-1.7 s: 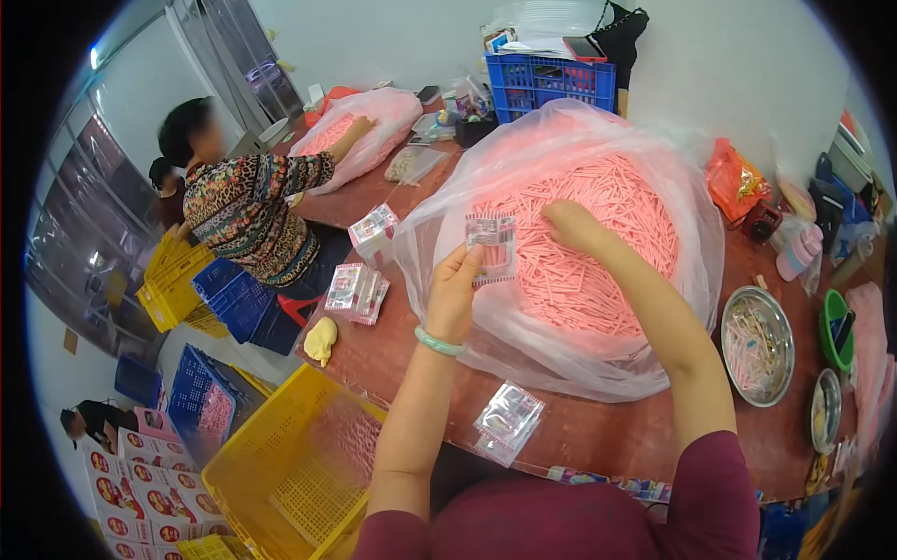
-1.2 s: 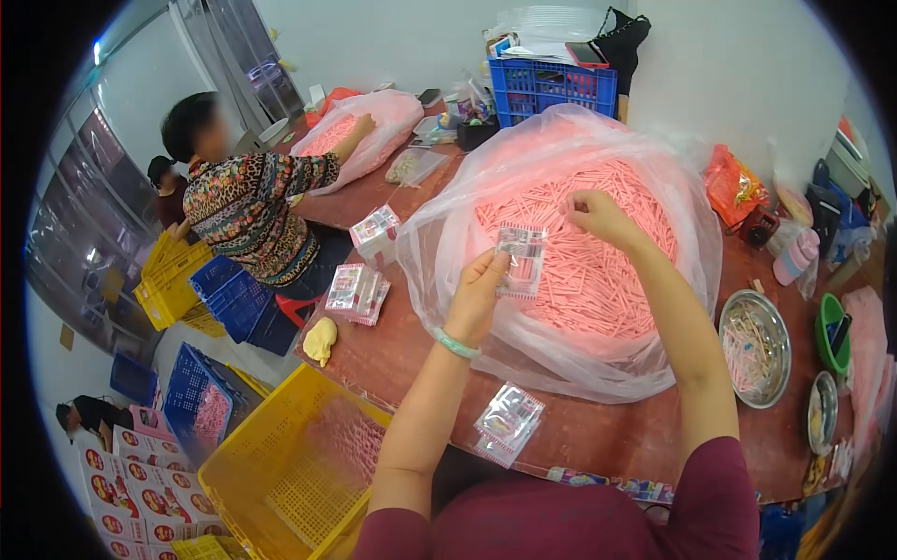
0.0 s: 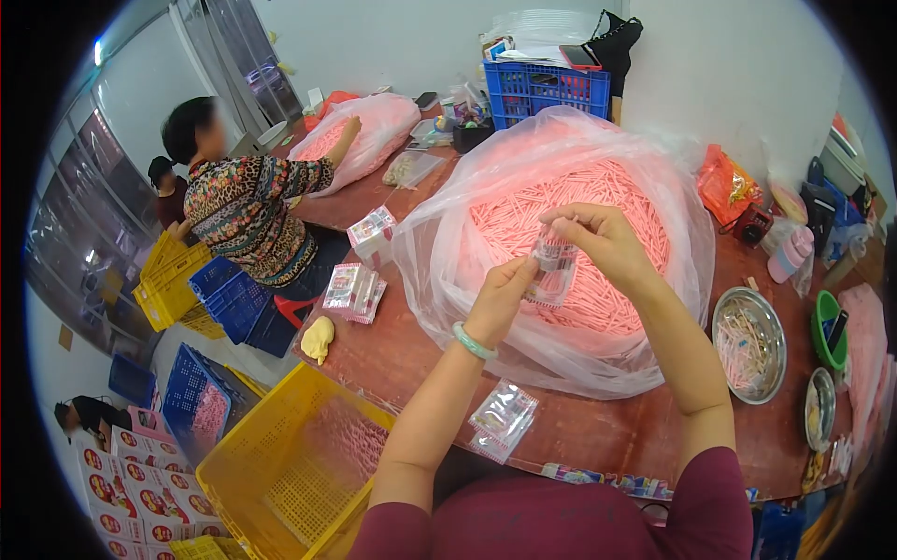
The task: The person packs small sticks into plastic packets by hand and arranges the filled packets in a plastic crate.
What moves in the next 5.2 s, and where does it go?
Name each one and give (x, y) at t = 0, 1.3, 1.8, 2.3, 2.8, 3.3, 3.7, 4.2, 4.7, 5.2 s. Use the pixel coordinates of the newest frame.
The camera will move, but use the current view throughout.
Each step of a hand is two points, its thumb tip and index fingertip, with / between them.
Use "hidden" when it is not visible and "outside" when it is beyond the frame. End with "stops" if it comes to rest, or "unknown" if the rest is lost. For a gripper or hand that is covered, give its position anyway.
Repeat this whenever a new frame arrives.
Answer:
clear printed plastic packet: (551, 270) (558, 277) (425, 315) hidden hidden hidden hidden hidden hidden hidden
left hand: (533, 259)/(553, 266) (559, 275)/(566, 264) (415, 321)/(419, 310) (281, 429)/(282, 430) (301, 422)/(302, 418) (306, 430)/(307, 428) (305, 430)/(308, 430) (294, 434)/(292, 433) (469, 405)/(463, 385) (488, 408)/(482, 398)
right hand: (555, 229)/(543, 222) (563, 253)/(549, 232) (451, 315)/(429, 285) (506, 267)/(494, 243) (523, 272)/(517, 250) (515, 277)/(507, 259) (514, 284)/(507, 266) (528, 290)/(519, 272) (563, 296)/(554, 284) (568, 222)/(558, 213)

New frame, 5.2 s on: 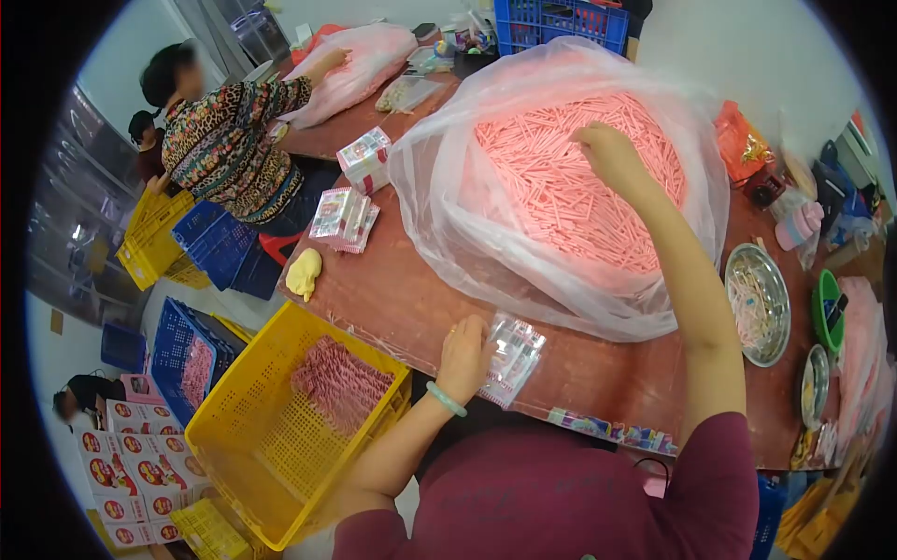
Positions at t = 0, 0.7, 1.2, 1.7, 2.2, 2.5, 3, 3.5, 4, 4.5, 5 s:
clear printed plastic packet: (513, 351) (513, 351) (511, 358) (486, 327) (536, 284) (560, 237) (579, 241) (590, 253) (585, 240) (605, 211) (615, 187)
small bunch of pink sticks: hidden hidden hidden (600, 129) (611, 140) (640, 133) (645, 168) (648, 179) (652, 175) (635, 161) (622, 172)
left hand: (492, 346)/(486, 334) (477, 339)/(486, 317) (481, 349)/(493, 327) (485, 327)/(485, 321) (534, 269)/(539, 262) (550, 233)/(557, 233) (568, 238)/(577, 229) (577, 249)/(591, 238) (577, 234)/(589, 225) (599, 201)/(607, 186) (617, 166)/(626, 158)
right hand: (586, 148)/(575, 137) (559, 155)/(552, 150) (557, 155)/(556, 148) (586, 125)/(590, 132) (596, 143)/(595, 141) (627, 137)/(623, 135) (633, 172)/(628, 166) (636, 186)/(637, 183) (640, 192)/(638, 184) (625, 171)/(621, 164) (620, 137)/(616, 142)

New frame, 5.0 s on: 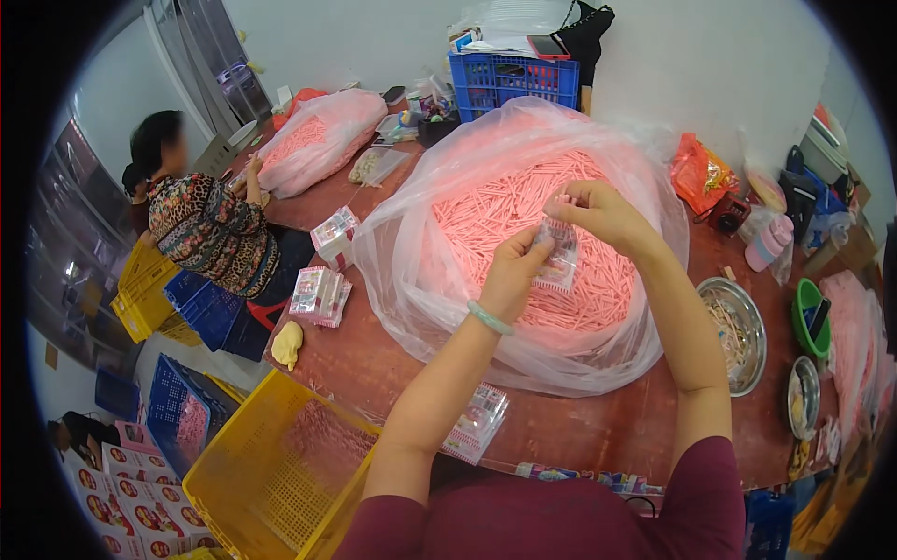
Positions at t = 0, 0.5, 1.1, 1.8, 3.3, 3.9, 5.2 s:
clear printed plastic packet: (556, 256) (529, 216) (494, 247) (282, 410) hidden hidden hidden
small bunch of pink sticks: (558, 244) (529, 225) (493, 256) (286, 415) hidden hidden hidden
left hand: (552, 239)/(562, 229) (516, 195)/(533, 198) (474, 215)/(491, 213) (278, 406)/(279, 398) (293, 395)/(292, 388) (461, 410)/(451, 403) (444, 409)/(451, 390)
right hand: (553, 211)/(552, 215) (559, 158)/(547, 144) (502, 229)/(494, 220) (324, 398)/(290, 387) (533, 245)/(528, 234) (463, 206)/(461, 207) (459, 221)/(456, 222)

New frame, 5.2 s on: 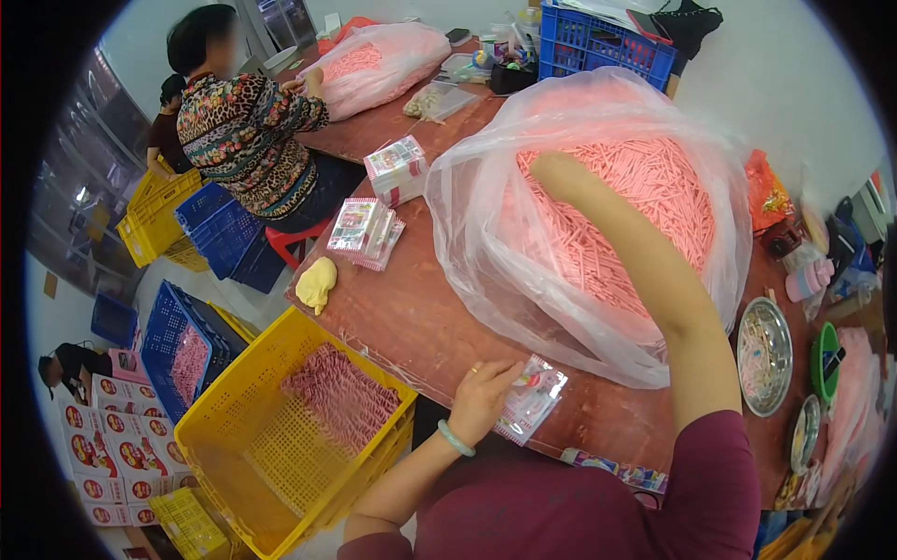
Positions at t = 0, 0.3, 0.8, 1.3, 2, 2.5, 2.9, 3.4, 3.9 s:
clear printed plastic packet: (533, 393) (532, 392) (504, 370) (515, 354) (589, 295) (610, 289) (625, 279) (642, 260) (643, 233)
small bunch of pink sticks: hidden hidden hidden (601, 162) (664, 193) (708, 229) (703, 232) (681, 230) (653, 238)
left hand: (506, 383)/(519, 364) (500, 392)/(515, 367) (489, 366)/(503, 353) (511, 345)/(526, 332) (587, 284)/(590, 290) (614, 281)/(617, 278) (629, 269)/(630, 266) (646, 244)/(648, 242) (655, 241)/(656, 214)
right hand: (545, 177)/(541, 177) (552, 182)/(548, 178) (568, 182)/(567, 175) (591, 165)/(599, 165) (647, 201)/(649, 192) (697, 226)/(692, 219) (693, 235)/(693, 227) (674, 234)/(669, 214) (674, 193)/(650, 187)

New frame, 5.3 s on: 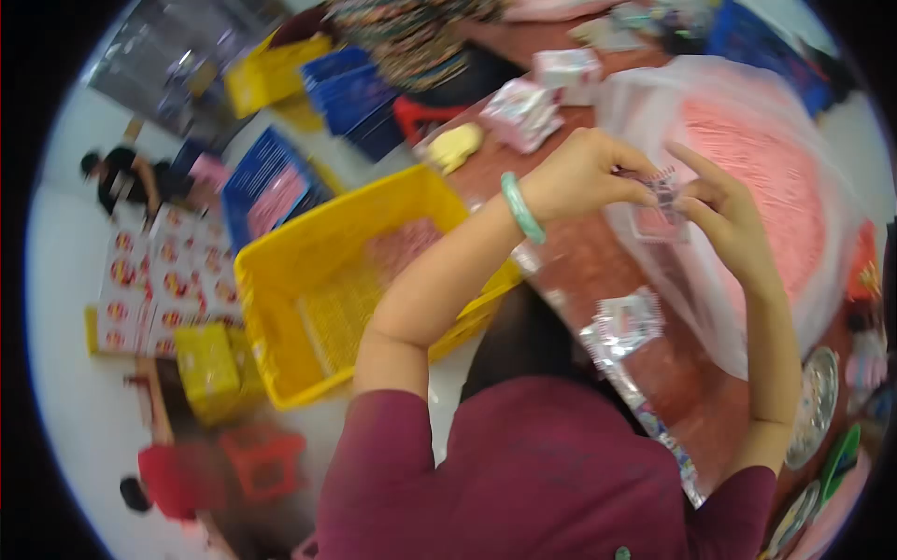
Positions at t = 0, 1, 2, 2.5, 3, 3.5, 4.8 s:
clear printed plastic packet: (629, 321) (629, 321) (629, 321) (629, 321) (629, 321) (638, 319) (670, 303)
left hand: (644, 200)/(649, 189) (358, 249)/(357, 252) (379, 225)/(379, 224) (421, 182)/(425, 166) (606, 282)/(607, 263) (633, 316)/(633, 289) (665, 285)/(668, 288)
right hand: (682, 206)/(669, 149) (681, 175)/(681, 154) (731, 181)/(729, 165) (718, 78)/(712, 66) (701, 109)/(695, 101) (701, 110)/(700, 107) (774, 227)/(772, 220)

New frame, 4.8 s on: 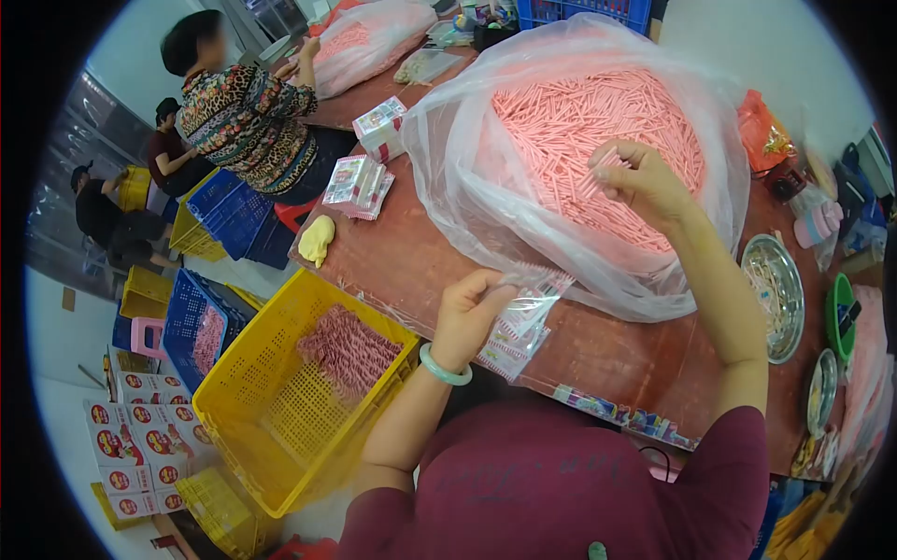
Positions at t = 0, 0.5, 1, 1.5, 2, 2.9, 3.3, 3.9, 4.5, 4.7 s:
clear printed plastic packet: (531, 298) (563, 266) (573, 262) (599, 212) (590, 198) (425, 212) (452, 222) (464, 216) (475, 227) (479, 237)
small bunch of pink sticks: (601, 174) (625, 192) (607, 209) (602, 200) (589, 212) (421, 223) (450, 235) (469, 229) (472, 241) (475, 253)
left hand: (511, 287)/(515, 288) (545, 267)/(553, 265) (557, 260)/(567, 256) (588, 212)/(594, 199) (585, 205)/(597, 191) (400, 206)/(419, 201) (447, 225)/(447, 207) (446, 209)/(455, 196) (459, 229)/(467, 231) (459, 230)/(475, 230)
right hand: (596, 171)/(594, 165) (626, 193)/(623, 182) (608, 217)/(602, 208) (614, 205)/(597, 153) (611, 171)/(599, 138) (426, 225)/(423, 187) (450, 234)/(446, 200) (497, 213)/(486, 191) (551, 162)/(550, 146) (549, 165)/(544, 158)

